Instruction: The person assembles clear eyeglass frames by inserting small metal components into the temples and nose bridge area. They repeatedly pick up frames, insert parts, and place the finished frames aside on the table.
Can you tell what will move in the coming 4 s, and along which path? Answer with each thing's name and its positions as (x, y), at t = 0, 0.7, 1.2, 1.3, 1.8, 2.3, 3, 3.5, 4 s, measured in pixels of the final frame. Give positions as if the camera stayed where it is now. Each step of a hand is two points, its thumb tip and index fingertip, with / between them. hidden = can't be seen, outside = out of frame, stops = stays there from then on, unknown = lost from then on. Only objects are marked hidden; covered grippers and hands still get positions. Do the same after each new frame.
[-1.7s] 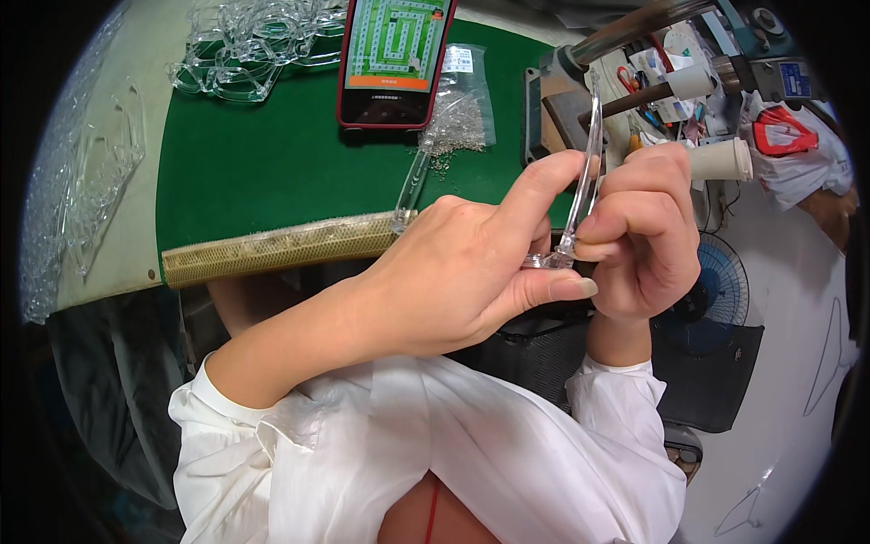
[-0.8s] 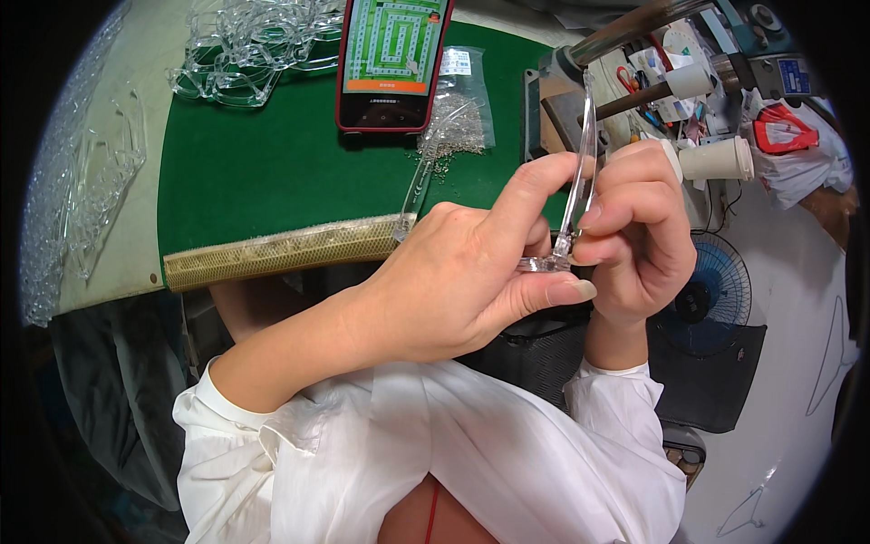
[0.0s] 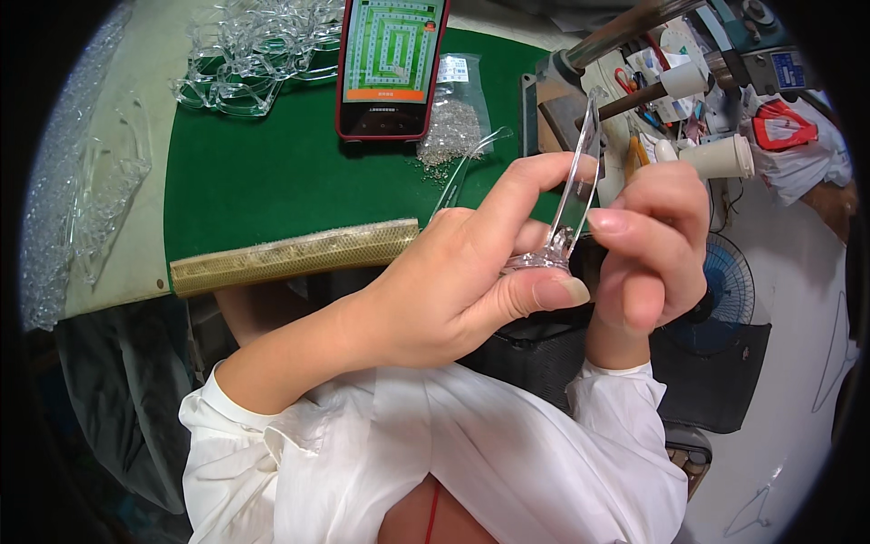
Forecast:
clear eyeglass frame: (555, 245) (559, 241) (556, 232) (555, 232) (558, 230) (590, 162) (670, 101) (672, 99) (670, 87)
left hand: (583, 291)/(565, 170) (590, 273)/(582, 177) (592, 267)/(581, 165) (592, 267)/(577, 165) (592, 266)/(575, 161) (626, 210)/(583, 83) (650, 135)/(625, 129) (650, 122)/(626, 120) (649, 119)/(628, 115)
right hand: (615, 338)/(589, 213) (624, 367)/(567, 194) (608, 353)/(563, 179) (616, 356)/(562, 181) (605, 340)/(563, 170) (607, 196)/(585, 159) (694, 106)/(694, 103) (819, 157)/(825, 132) unknown

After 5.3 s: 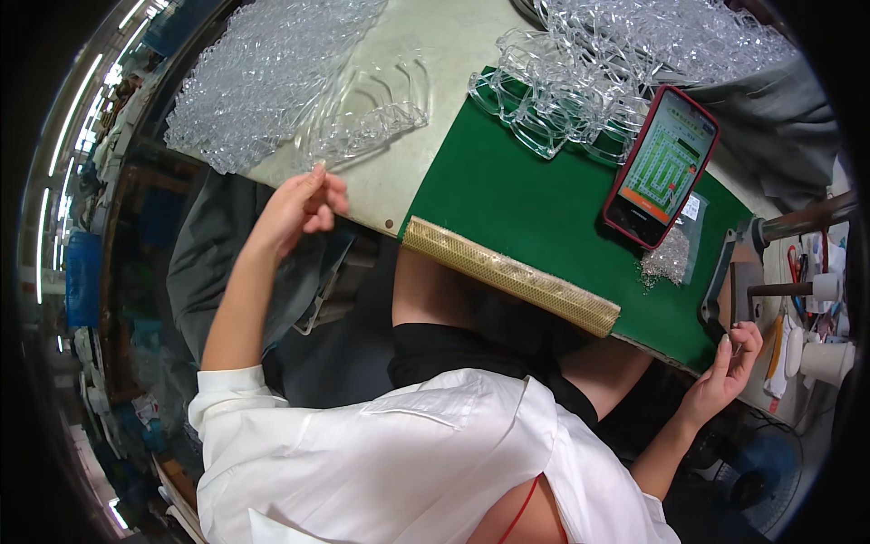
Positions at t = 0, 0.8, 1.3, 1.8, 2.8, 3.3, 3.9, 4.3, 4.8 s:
clear eyeglass frame: hidden (546, 110) (534, 149) (579, 310) (663, 365) (700, 385) stops
left hand: (321, 163)/(338, 184) (528, 92)/(529, 84) (522, 78)/(548, 102) (570, 376)/(605, 261) (638, 409)/(702, 294) (677, 404)/(733, 322) (678, 397)/(734, 322) (679, 405)/(732, 322) (682, 410)/(729, 319)
right hand: (728, 342)/(735, 336) (702, 341)/(708, 332) (661, 320)/(668, 308) (661, 308)/(661, 301) (687, 319)/(688, 323) (705, 388)/(723, 374) (705, 385)/(723, 371) (708, 388)/(724, 371) (710, 390)/(723, 374)

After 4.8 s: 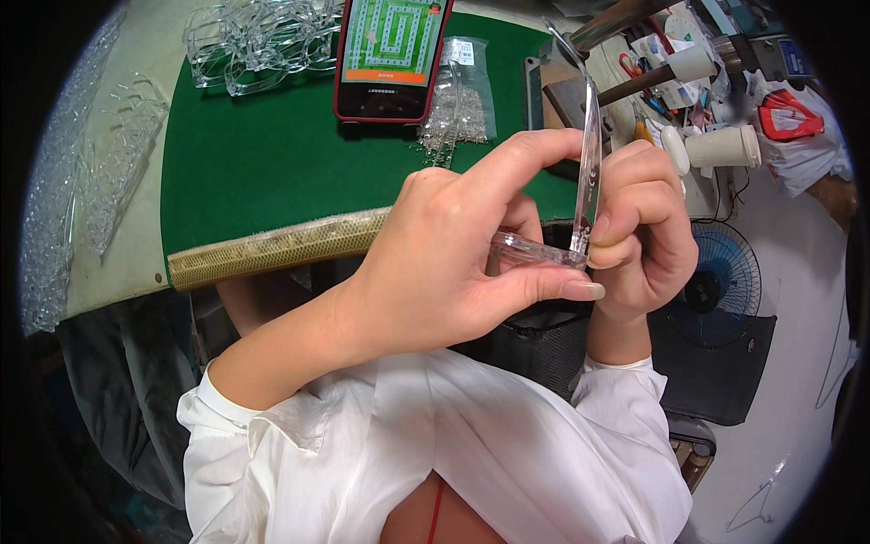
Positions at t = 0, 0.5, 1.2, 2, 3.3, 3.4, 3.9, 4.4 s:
clear eyeglass frame: (568, 245) (566, 242) (567, 236) (564, 234) (573, 229) (571, 220) (664, 111) (679, 76)
left hand: (562, 287)/(563, 146) (552, 284)/(562, 138) (563, 286)/(567, 140) (563, 283)/(564, 136) (554, 276)/(568, 124) (555, 259)/(570, 108) (637, 144)/(644, 124) (653, 101)/(653, 94)
right hand: (584, 252)/(594, 218) (609, 259)/(604, 205) (620, 371)/(592, 183) (580, 351)/(596, 175) (603, 350)/(609, 167) (628, 311)/(620, 161) (702, 125)/(685, 99) (766, 110)/(755, 95)

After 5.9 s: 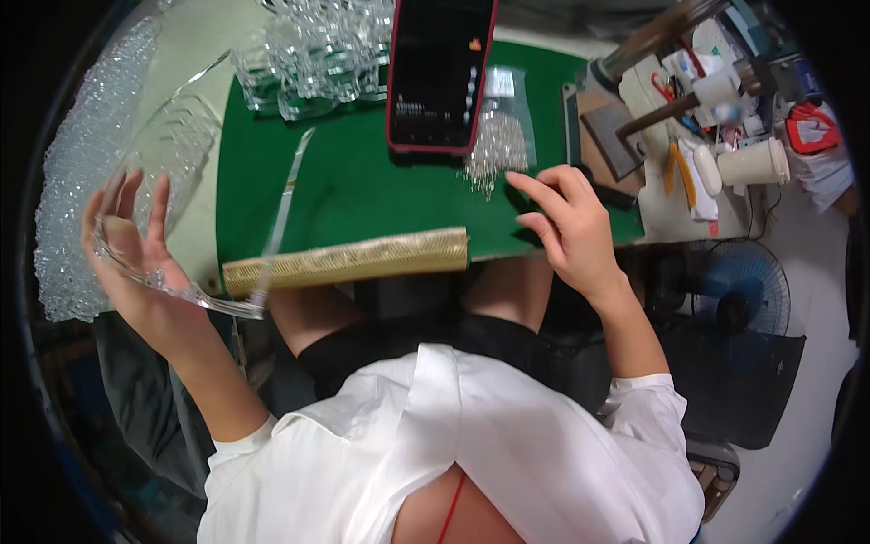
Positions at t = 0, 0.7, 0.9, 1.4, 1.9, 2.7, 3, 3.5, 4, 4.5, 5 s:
clear eyeglass frame: (190, 265) (297, 219) (322, 220) (325, 223) (513, 276) (585, 264) (590, 264) (589, 264) (590, 263) (466, 222) (553, 242)
left hand: (113, 228)/(102, 185) (301, 241)/(275, 112) (329, 245)/(296, 112) (338, 254)/(300, 111) (549, 365)/(509, 145) (604, 306)/(590, 180) (607, 304)/(595, 183) (610, 305)/(594, 181) (611, 307)/(591, 182) (511, 294)/(456, 78) (588, 296)/(553, 147)
right hand: (526, 216)/(518, 179) (525, 211)/(525, 200) (515, 203)/(520, 196) (505, 203)/(515, 198) (571, 197)/(578, 198) (588, 265)/(611, 231) (592, 262)/(611, 231) (596, 269)/(612, 234) (609, 254)/(627, 220) (532, 204)/(537, 200) (546, 195)/(550, 193)

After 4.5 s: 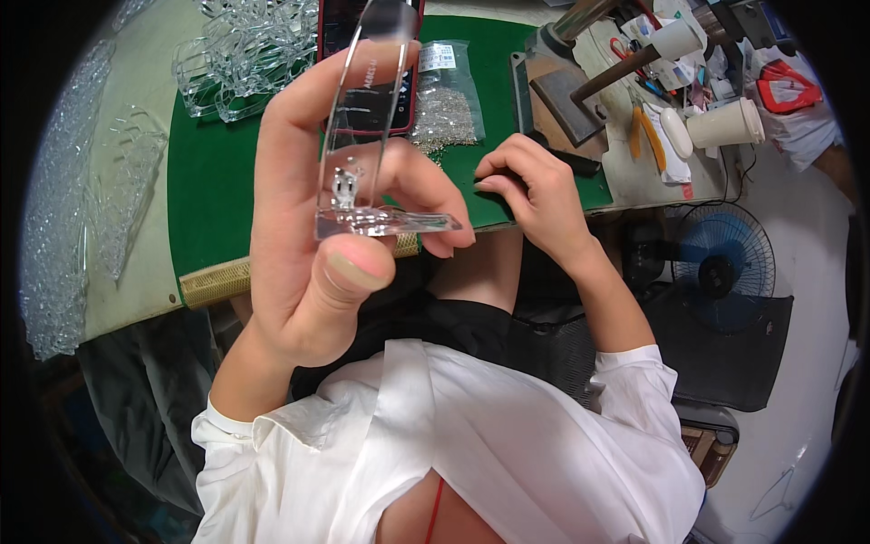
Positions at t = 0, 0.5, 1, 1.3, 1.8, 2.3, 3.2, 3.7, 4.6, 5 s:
clear eyeglass frame: (364, 197) (492, 213) (542, 230) (540, 229) (616, 127) (664, 65) (605, 55) (123, 313) hidden hidden
left hand: (357, 277)/(367, 48) (535, 270)/(490, 108) (571, 278)/(535, 133) (575, 277)/(543, 135) (591, 166)/(588, 120) (646, 97)/(620, 93) (598, 97)/(600, 83) (108, 333)/(122, 311) (131, 254)/(134, 205) unknown
right hand: (488, 180)/(492, 174) (499, 167)/(502, 164) (557, 226)/(569, 197) (548, 218)/(568, 193) (641, 143)/(627, 113) (691, 65)/(686, 58) unknown

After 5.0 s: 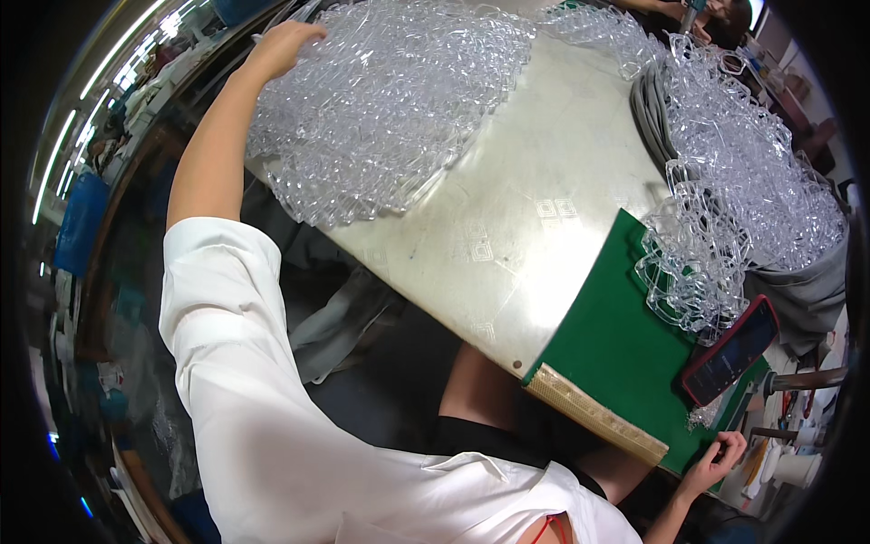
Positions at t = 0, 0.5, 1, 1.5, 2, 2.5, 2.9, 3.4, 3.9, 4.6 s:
clear eyeglass frame: hidden hidden (681, 291) (664, 390) (705, 440) (667, 503) (669, 487) (672, 482) (700, 500) (705, 506)
left hand: (286, 48)/(317, 35) (335, 24)/(384, 12) (683, 302)/(683, 288) (677, 381)/(652, 384) (733, 417)/(701, 424) outside/(688, 455) (644, 524)/(701, 446) (654, 511)/(705, 446) (680, 519)/(729, 465) (687, 521)/(731, 474)
right hand: (718, 442)/(721, 438) (717, 441)/(720, 438) (711, 451)/(715, 446) (689, 446)/(694, 436) (681, 440)/(690, 438) (683, 435)/(688, 436) (690, 441)/(692, 440) (683, 439)/(688, 442) (723, 498)/(725, 496) (706, 517)/(722, 499)

